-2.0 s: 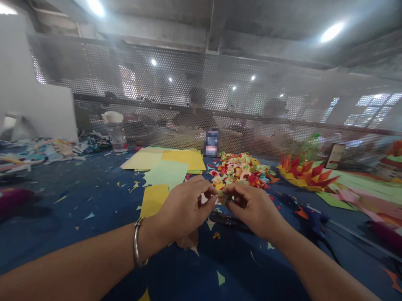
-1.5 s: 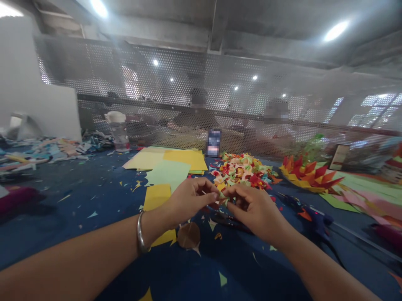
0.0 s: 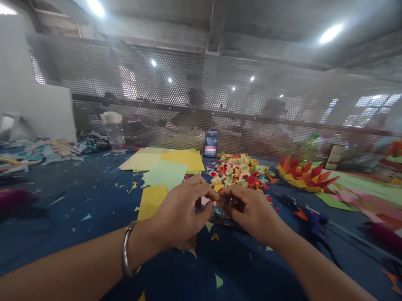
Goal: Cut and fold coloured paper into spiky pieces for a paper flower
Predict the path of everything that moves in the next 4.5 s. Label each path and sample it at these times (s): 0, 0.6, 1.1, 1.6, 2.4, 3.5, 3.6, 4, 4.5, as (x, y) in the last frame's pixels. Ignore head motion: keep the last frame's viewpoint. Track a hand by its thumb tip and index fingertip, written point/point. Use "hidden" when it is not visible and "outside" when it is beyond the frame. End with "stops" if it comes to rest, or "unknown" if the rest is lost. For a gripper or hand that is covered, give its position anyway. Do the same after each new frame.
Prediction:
right hand: (227, 206)/(222, 204) (226, 205)/(221, 204) (227, 205)/(221, 204) (227, 205)/(221, 203) (226, 208)/(221, 207) (225, 205)/(218, 202) (225, 204)/(218, 201) (221, 204)/(215, 199) (223, 203)/(217, 198)

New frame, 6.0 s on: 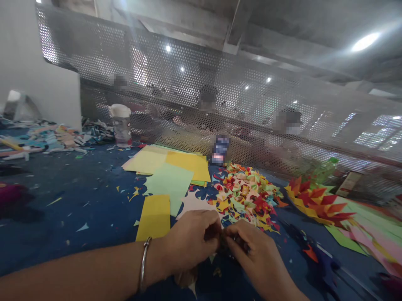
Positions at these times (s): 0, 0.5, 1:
small light green paper flower: (222, 234) (225, 239) (226, 242)
left hand: (213, 239)/(219, 236) (216, 245)/(221, 240) (218, 247)/(222, 244)

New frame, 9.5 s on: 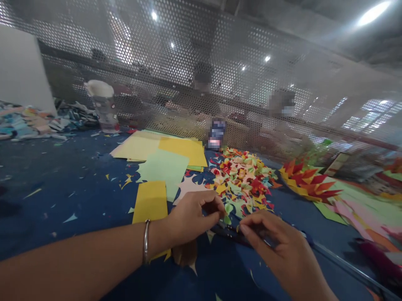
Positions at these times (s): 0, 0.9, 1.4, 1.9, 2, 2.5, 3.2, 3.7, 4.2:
small light green paper flower: (227, 218) (231, 220) stops
left hand: (217, 216)/(224, 216) (221, 222)/(228, 225) (221, 223)/(228, 226) (223, 222)/(226, 222) (223, 224)/(226, 222) (226, 225)/(228, 225) (223, 226)/(228, 228) (223, 226)/(228, 227) (228, 225)/(226, 221)
right hand: (245, 228)/(243, 233) (244, 225)/(244, 232) (243, 226)/(242, 233) (241, 230)/(241, 220) (240, 231)/(240, 220) (243, 230)/(239, 230) (242, 231)/(239, 232) (242, 231)/(239, 233) (241, 236)/(239, 228)

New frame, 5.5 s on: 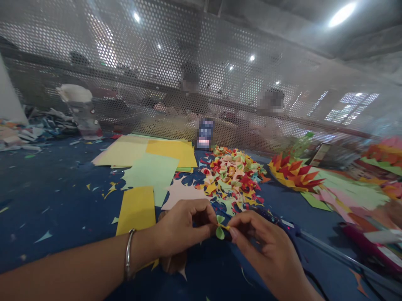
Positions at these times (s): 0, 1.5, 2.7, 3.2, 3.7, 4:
small light green paper flower: (220, 227) (219, 224) (221, 233) (220, 234) (220, 238) (221, 239)
left hand: (214, 229)/(216, 228) (213, 227)/(215, 223) (212, 231)/(218, 230) (211, 231)/(218, 230) (210, 235)/(217, 236) (212, 236)/(219, 237)
right hand: (233, 231)/(230, 231) (233, 226)/(230, 223) (231, 233)/(228, 235) (231, 236)/(228, 240) (230, 235)/(227, 238) (230, 235)/(226, 236)

